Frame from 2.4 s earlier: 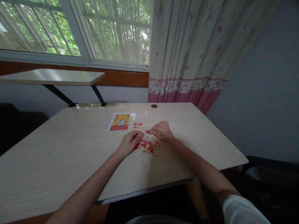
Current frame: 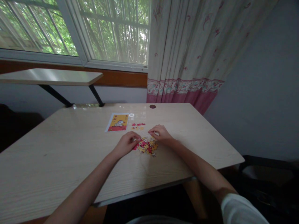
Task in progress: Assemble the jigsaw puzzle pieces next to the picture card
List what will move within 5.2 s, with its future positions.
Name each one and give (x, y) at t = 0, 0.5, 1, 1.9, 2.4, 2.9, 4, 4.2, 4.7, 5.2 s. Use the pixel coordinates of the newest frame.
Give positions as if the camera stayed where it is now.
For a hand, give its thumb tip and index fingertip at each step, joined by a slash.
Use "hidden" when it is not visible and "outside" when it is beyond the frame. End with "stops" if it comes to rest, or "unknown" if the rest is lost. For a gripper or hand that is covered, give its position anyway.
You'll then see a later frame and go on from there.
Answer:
red puzzle piece: (140, 139) (143, 140) (152, 126) (149, 124) stops
left hand: (140, 140)/(140, 140) (142, 139)/(141, 141) (137, 138)/(138, 139) (135, 139)/(136, 140) (135, 139)/(137, 141) (136, 139)/(136, 141) (143, 139)/(144, 140) (143, 136)/(143, 138) (142, 134)/(141, 136) (141, 133)/(141, 135)
right hand: (150, 134)/(148, 133) (145, 139)/(145, 139) (155, 126)/(154, 127) (151, 124)/(151, 124) (151, 124)/(151, 124) (152, 124)/(151, 123) (148, 137)/(148, 137) (149, 133)/(149, 134) stops

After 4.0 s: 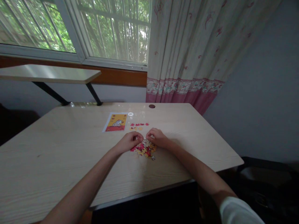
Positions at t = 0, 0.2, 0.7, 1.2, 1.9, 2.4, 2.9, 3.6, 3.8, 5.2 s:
yellow and white puzzle piece: (145, 138) (145, 135) (144, 134) (143, 133) (154, 123) (143, 119) (135, 114) stops
left hand: (142, 140)/(143, 140) (142, 137)/(142, 139) (140, 134)/(140, 137) (139, 134)/(139, 135) (141, 139)/(141, 141) (141, 139)/(141, 141) (140, 139)/(141, 142) (140, 139)/(141, 142) (140, 139)/(141, 142) (141, 142)/(144, 143)
right hand: (147, 138)/(147, 138) (148, 134)/(147, 134) (146, 133)/(147, 133) (146, 135)/(146, 133) (157, 123)/(156, 123) (146, 118)/(145, 118) (136, 114)/(137, 114) (136, 114)/(137, 114) (136, 114)/(137, 113) (149, 144)/(147, 140)

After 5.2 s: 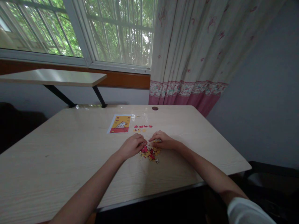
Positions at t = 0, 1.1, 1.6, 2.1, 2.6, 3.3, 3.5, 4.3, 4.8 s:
yellow puzzle piece: hidden (148, 140) (159, 128) (150, 131) (148, 130) stops
left hand: (144, 144)/(147, 145) (147, 139)/(146, 143) (143, 138)/(144, 139) (142, 138)/(143, 140) (142, 139)/(144, 141) (144, 143)/(146, 145) (144, 143)/(146, 145) (144, 141)/(145, 143) (146, 140)/(146, 143)
right hand: (152, 146)/(150, 142) (149, 144)/(149, 139) (159, 130)/(160, 127) (151, 133)/(152, 130) (149, 132)/(150, 129) (150, 133)/(149, 131) (149, 132)/(148, 130) (150, 150)/(151, 147) (150, 142)/(148, 141)

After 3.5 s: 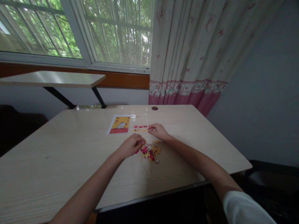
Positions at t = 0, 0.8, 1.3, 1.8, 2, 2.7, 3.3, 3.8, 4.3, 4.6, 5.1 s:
yellow puzzle piece with red spot: hidden hidden (149, 140) (147, 138) (147, 140) (155, 126) (152, 130) stops
right hand: (149, 132)/(148, 130) (150, 150)/(151, 147) (150, 142)/(148, 141) (151, 140)/(149, 138) (150, 140)/(150, 140) (156, 126)/(155, 126) (152, 131)/(151, 131) (152, 136)/(150, 135) (153, 144)/(152, 143) (150, 143)/(149, 142) (150, 143)/(150, 142)

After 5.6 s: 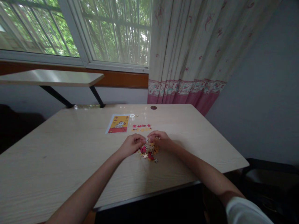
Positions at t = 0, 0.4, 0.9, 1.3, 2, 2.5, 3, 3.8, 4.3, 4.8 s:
white patterned puzzle piece: (148, 141) (147, 137) (155, 127) (154, 124) (142, 115) stops
right hand: (149, 138)/(148, 138) (150, 137)/(150, 137) (159, 127)/(157, 126) (157, 123)/(156, 123) (144, 115)/(144, 115) (143, 116)/(143, 114) (145, 116)/(144, 115) (149, 142)/(150, 141) (149, 141)/(148, 140) (148, 139)/(150, 136)

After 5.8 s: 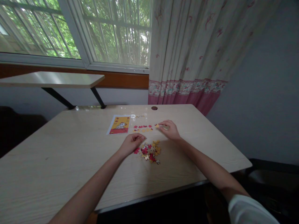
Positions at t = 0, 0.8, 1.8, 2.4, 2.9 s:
left hand: (145, 138)/(145, 140) (145, 139)/(145, 140) (145, 139)/(145, 140) (151, 145)/(150, 147) (148, 137)/(146, 140)
right hand: (159, 128)/(159, 125) (157, 130)/(157, 128) (160, 142)/(160, 141) (149, 142)/(148, 140) (151, 137)/(153, 137)

